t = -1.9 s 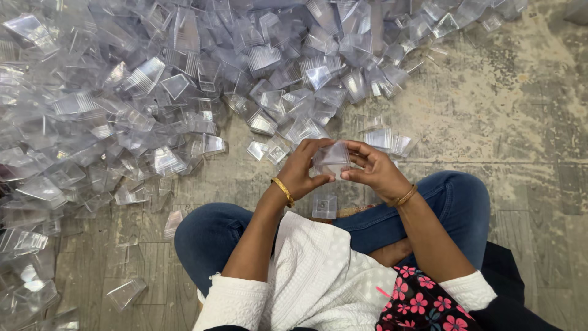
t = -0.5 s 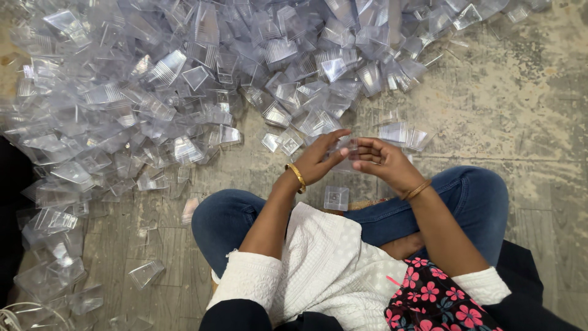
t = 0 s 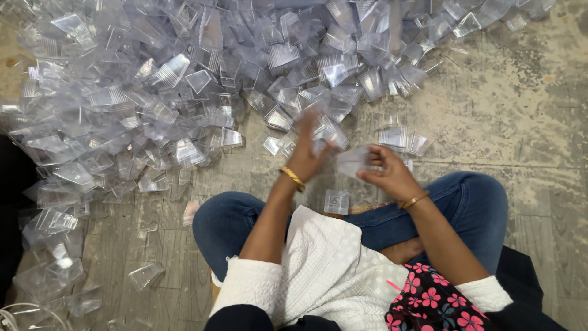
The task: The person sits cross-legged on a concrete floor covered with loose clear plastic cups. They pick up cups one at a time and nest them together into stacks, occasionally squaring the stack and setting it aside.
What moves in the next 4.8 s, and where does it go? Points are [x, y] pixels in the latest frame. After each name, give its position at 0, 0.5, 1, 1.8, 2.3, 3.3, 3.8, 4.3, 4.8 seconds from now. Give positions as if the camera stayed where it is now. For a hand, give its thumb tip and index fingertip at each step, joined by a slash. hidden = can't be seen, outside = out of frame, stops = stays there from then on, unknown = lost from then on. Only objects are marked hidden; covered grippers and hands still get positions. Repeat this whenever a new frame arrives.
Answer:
stack of clear plastic cups: [354, 163] [382, 165] [382, 164] [384, 166] [346, 166] [295, 135] [301, 150] [339, 157] [341, 160]
clear plastic cup: [272, 145] [272, 145] [272, 145] [278, 121] [322, 164] hidden hidden hidden hidden
clear plastic cup: hidden [321, 153] [321, 153] [321, 153] [324, 156] [329, 162] [346, 156] [343, 150] hidden
left hand: [336, 142]/[315, 108] [188, 133]/[142, 149] [211, 128]/[177, 120] [292, 126]/[272, 111] [339, 175]/[326, 158] [283, 110]/[284, 113] [301, 131]/[299, 131] [329, 156]/[328, 144] [332, 160]/[329, 159]
right hand: [359, 175]/[366, 147] [380, 172]/[391, 149] [382, 173]/[392, 150] [384, 176]/[393, 151] [360, 176]/[353, 156] [332, 158]/[331, 152] [361, 147]/[358, 144] [353, 157]/[346, 145] [352, 160]/[344, 163]

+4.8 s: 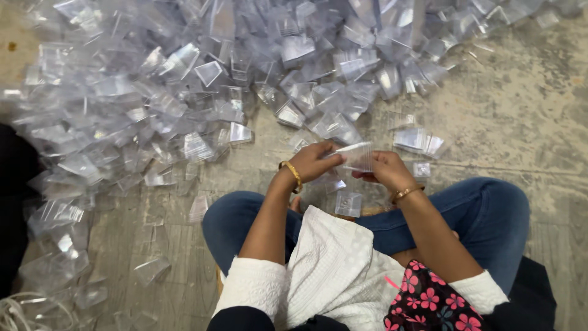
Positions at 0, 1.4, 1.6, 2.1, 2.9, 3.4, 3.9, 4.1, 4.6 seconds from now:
stack of clear plastic cups: [351, 158] [348, 178] [327, 165] [316, 165] [301, 156] [307, 153] [314, 165] [333, 185] [323, 163]
clear plastic cup: hidden [345, 134] [345, 134] [345, 134] [332, 135] [375, 155] [373, 154] [349, 169] hidden
clear plastic cup: hidden hidden hidden hidden hidden [368, 126] [368, 126] [368, 126] [377, 139]
left hand: [343, 158]/[339, 157] [353, 169]/[356, 153] [328, 143]/[329, 141] [318, 141]/[306, 139] [284, 119]/[296, 131] [294, 116]/[304, 128] [316, 132]/[317, 142] [345, 158]/[346, 155] [323, 131]/[323, 133]
right hand: [362, 158]/[354, 161] [351, 170]/[345, 159] [410, 143]/[413, 130] [399, 138]/[413, 128] [336, 149]/[344, 118] [370, 165]/[383, 136] [380, 158]/[378, 152] [362, 177]/[354, 169] [381, 124]/[380, 116]

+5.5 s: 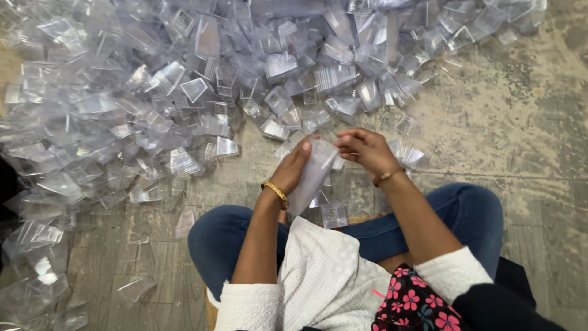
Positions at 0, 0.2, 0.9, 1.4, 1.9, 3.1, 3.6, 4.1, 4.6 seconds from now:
stack of clear plastic cups: [312, 175] [308, 163] [308, 147] [297, 148] [300, 148] [284, 151] [285, 159] [315, 165] [535, 101]
left hand: [307, 143]/[317, 138] [289, 130]/[304, 121] [288, 131]/[282, 111] [272, 130]/[276, 108] [283, 131]/[283, 110] [259, 131]/[265, 112] [274, 138]/[294, 123] [283, 143]/[297, 130] [247, 141]/[257, 131]
right hand: [344, 138]/[338, 134] [329, 192]/[319, 169] [315, 187]/[324, 167] [327, 155]/[339, 136] [345, 138]/[347, 138] [499, 69]/[498, 62] [326, 208]/[335, 136] [318, 221]/[326, 148] [574, 88]/[547, 89]

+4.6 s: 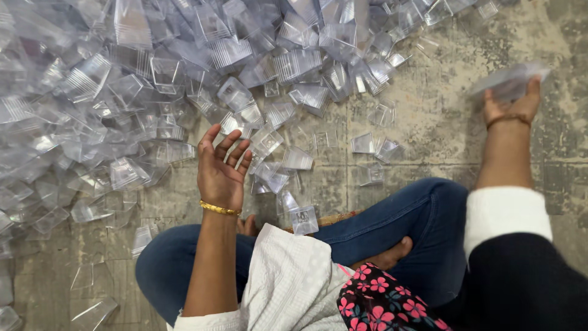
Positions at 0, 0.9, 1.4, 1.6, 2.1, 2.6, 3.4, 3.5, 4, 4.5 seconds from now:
stack of clear plastic cups: [511, 81] [528, 58] stops
stack of clear plastic cups: hidden hidden [275, 143] [253, 137] [304, 153] [286, 170] [275, 167] [278, 166] [310, 176] [267, 160]
clear plastic cup: [364, 143] [335, 128] [288, 142] hidden hidden hidden hidden hidden hidden hidden
clear plastic cup: hidden hidden hidden hidden hidden hidden [340, 141] [343, 142] [325, 160] hidden
left hand: [205, 142]/[217, 128] [222, 114]/[240, 108] [277, 128]/[272, 121] [241, 119]/[245, 116] [298, 146]/[300, 136] [296, 156]/[289, 131] [273, 136]/[280, 140] [279, 140]/[286, 145] [313, 165]/[328, 145] [265, 144]/[272, 119]
right hand: [550, 63]/[523, 64] [345, 147]/[338, 144] [307, 142]/[304, 131] [312, 162]/[312, 151] [333, 142]/[316, 142] [333, 134]/[336, 128] [356, 130]/[352, 126] [357, 131]/[351, 128] [333, 149]/[336, 133] [340, 174]/[344, 166]

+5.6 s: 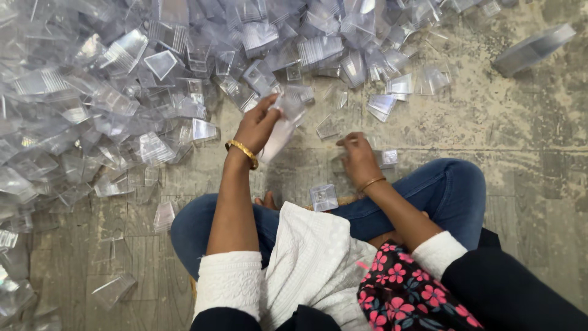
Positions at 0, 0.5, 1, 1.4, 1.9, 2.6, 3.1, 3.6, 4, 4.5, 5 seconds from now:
stack of clear plastic cups: [282, 124] [311, 150] [302, 143] [300, 144] [305, 149] [289, 147] [282, 138] [301, 146] [305, 127] [297, 132] [453, 86]
clear plastic cup: hidden [298, 99] [298, 99] [298, 99] [298, 99] [298, 99] [294, 100] [312, 125] hidden hidden hidden
left hand: [277, 110]/[278, 95] [312, 141]/[319, 127] [302, 137]/[304, 123] [299, 127]/[297, 124] [313, 141]/[304, 130] [289, 129]/[281, 129] [266, 112]/[280, 120] [292, 117]/[302, 114] [279, 103]/[280, 85] [275, 108]/[309, 113] [291, 132]/[296, 123]
right hand: [343, 157]/[338, 143] [365, 111]/[369, 111] [389, 115]/[381, 102] [370, 135]/[387, 126] [333, 134]/[330, 124] [331, 89]/[333, 88] [287, 106]/[300, 94] [322, 121]/[317, 124] [303, 175]/[307, 146] [298, 185]/[329, 114] [480, 92]/[463, 82]

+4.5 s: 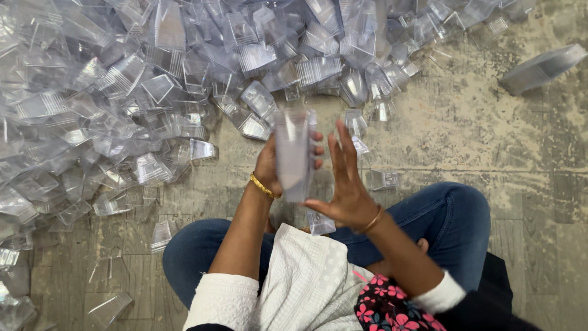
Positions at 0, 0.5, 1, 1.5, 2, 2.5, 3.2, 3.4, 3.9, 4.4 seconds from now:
stack of clear plastic cups: [293, 156] [457, 106] [579, 45] [561, 50] stops
stack of clear plastic cups: hidden hidden hidden hidden hidden [356, 137] [310, 155] [313, 156] [272, 158] [293, 166]
left hand: [275, 125]/[309, 129] [291, 148]/[297, 138] [282, 159]/[291, 153] [252, 120]/[233, 104] [267, 119]/[260, 118] [271, 136]/[265, 132] [302, 154]/[303, 139] [300, 155]/[301, 142] [273, 139]/[275, 137] [298, 148]/[296, 141]
right hand: [296, 206]/[326, 138] [487, 111]/[470, 97] [580, 50]/[555, 54] [378, 81]/[386, 57] [385, 149]/[383, 135] [363, 126]/[363, 121] [316, 154]/[316, 154] [319, 155]/[321, 157] [288, 148]/[288, 139] [314, 151]/[306, 159]

